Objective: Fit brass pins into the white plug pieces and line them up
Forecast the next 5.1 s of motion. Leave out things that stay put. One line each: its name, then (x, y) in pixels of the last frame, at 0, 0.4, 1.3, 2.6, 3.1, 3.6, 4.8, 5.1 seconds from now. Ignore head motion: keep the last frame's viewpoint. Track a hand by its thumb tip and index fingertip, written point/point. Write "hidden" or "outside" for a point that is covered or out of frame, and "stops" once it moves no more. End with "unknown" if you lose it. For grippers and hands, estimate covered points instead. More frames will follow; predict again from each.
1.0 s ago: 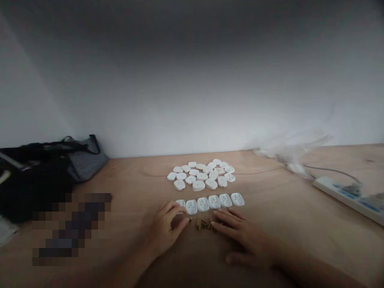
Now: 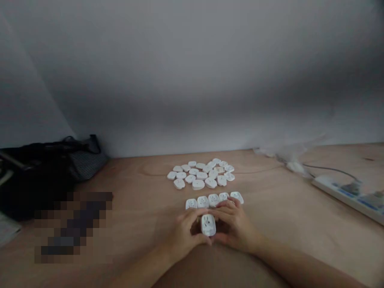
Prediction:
brass pin: hidden (188, 218) (204, 226) (207, 226) hidden hidden hidden hidden
brass pin: hidden hidden hidden hidden hidden (194, 219) (207, 221) (208, 222)
left hand: (213, 243)/(210, 211) (191, 223)/(192, 214) (201, 226)/(203, 229) (208, 225)/(213, 221) (190, 219)/(195, 217) (191, 217)/(192, 222) (203, 224)/(209, 224) (204, 226)/(211, 224)

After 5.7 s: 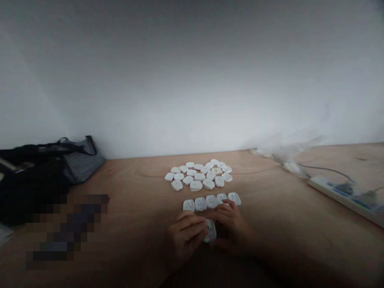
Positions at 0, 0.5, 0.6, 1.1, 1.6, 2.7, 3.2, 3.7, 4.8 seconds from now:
white plug piece: (210, 230) (208, 232) (208, 233) (207, 232) (207, 232) (205, 231) (206, 230) (206, 231) (177, 206)
brass pin: hidden hidden hidden hidden (219, 222) (210, 230) hidden hidden hidden
left hand: (205, 231)/(211, 226) (211, 250)/(207, 217) (212, 250)/(208, 219) (209, 250)/(206, 219) (209, 249)/(206, 218) (209, 248)/(205, 219) (209, 246)/(207, 217) (210, 250)/(209, 216) (177, 211)/(180, 198)
right hand: (209, 251)/(204, 220) (210, 255)/(205, 222) (209, 255)/(205, 223) (228, 219)/(230, 216) (225, 217)/(223, 220) (213, 233)/(210, 236) (211, 249)/(206, 217) (209, 248)/(203, 221) (192, 217)/(189, 200)

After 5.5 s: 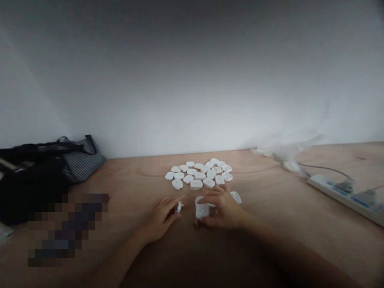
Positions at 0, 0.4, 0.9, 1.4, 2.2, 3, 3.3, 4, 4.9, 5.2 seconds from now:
white plug piece: (202, 210) (221, 222) (213, 227) (214, 227) (210, 227) (210, 228) (210, 228) (210, 233) (212, 227) (211, 227)
brass pin: hidden hidden hidden (201, 223) (204, 228) (206, 230) hidden hidden hidden hidden
left hand: (179, 213)/(185, 196) (179, 215)/(185, 196) (200, 232)/(203, 220) (197, 227)/(204, 229) (204, 230)/(206, 229) (207, 233)/(206, 232) (210, 232)/(206, 233) (207, 229)/(209, 228) (194, 224)/(194, 232) (193, 220)/(196, 221)
right hand: (203, 223)/(198, 206) (223, 236)/(216, 214) (216, 242)/(210, 219) (215, 251)/(209, 217) (209, 245)/(207, 220) (207, 245)/(205, 219) (207, 245)/(206, 221) (209, 248)/(204, 222) (213, 244)/(207, 219) (211, 247)/(206, 218)

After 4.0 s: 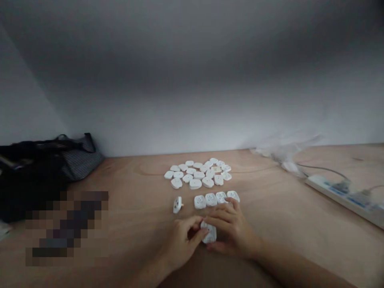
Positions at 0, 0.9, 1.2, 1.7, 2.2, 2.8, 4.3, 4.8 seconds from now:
brass pin: hidden (196, 224) (198, 219) (206, 222) (207, 225) hidden hidden hidden
left hand: (206, 228)/(208, 227) (193, 223)/(193, 230) (192, 219)/(195, 221) (200, 223)/(205, 221) (205, 229)/(211, 225) (212, 252)/(208, 215) (211, 247)/(208, 219) (211, 244)/(207, 217)
right hand: (207, 247)/(203, 221) (211, 243)/(206, 218) (210, 245)/(205, 217) (208, 250)/(203, 220) (208, 252)/(203, 221) (208, 251)/(207, 220) (216, 224)/(216, 227) (214, 227)/(213, 231)

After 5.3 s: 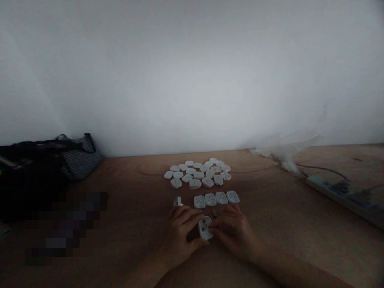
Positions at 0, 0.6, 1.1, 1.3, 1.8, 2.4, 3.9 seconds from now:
white plug piece: (205, 227) (208, 228) (205, 204) (194, 199) (187, 203) stops
white plug piece: (200, 202) (200, 202) (200, 202) (200, 202) (200, 202) (208, 213) (208, 224)
left hand: (211, 244)/(207, 218) (211, 243)/(207, 215) (192, 219)/(186, 192) (181, 211)/(180, 188) (181, 212)/(179, 188) (196, 227)/(202, 217) (202, 224)/(206, 224)
right hand: (212, 228)/(211, 232) (210, 252)/(205, 217) (206, 216)/(208, 200) (195, 208)/(196, 193) (189, 215)/(191, 192) (206, 227)/(205, 205) (208, 240)/(205, 217)

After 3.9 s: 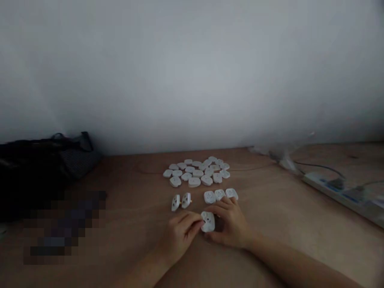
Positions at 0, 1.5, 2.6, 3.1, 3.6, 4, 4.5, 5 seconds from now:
brass pin: hidden hidden hidden hidden hidden hidden (216, 215) (211, 225)
left hand: (202, 221)/(205, 221) (200, 221)/(205, 220) (202, 223)/(207, 221) (207, 239)/(203, 215) (210, 247)/(208, 216) (206, 238)/(204, 213) stops
right hand: (208, 237)/(204, 215) (209, 244)/(204, 218) (208, 246)/(202, 219) (209, 241)/(204, 215) (207, 252)/(208, 218) (217, 222)/(215, 217) (218, 215)/(218, 216) (218, 227)/(217, 230)

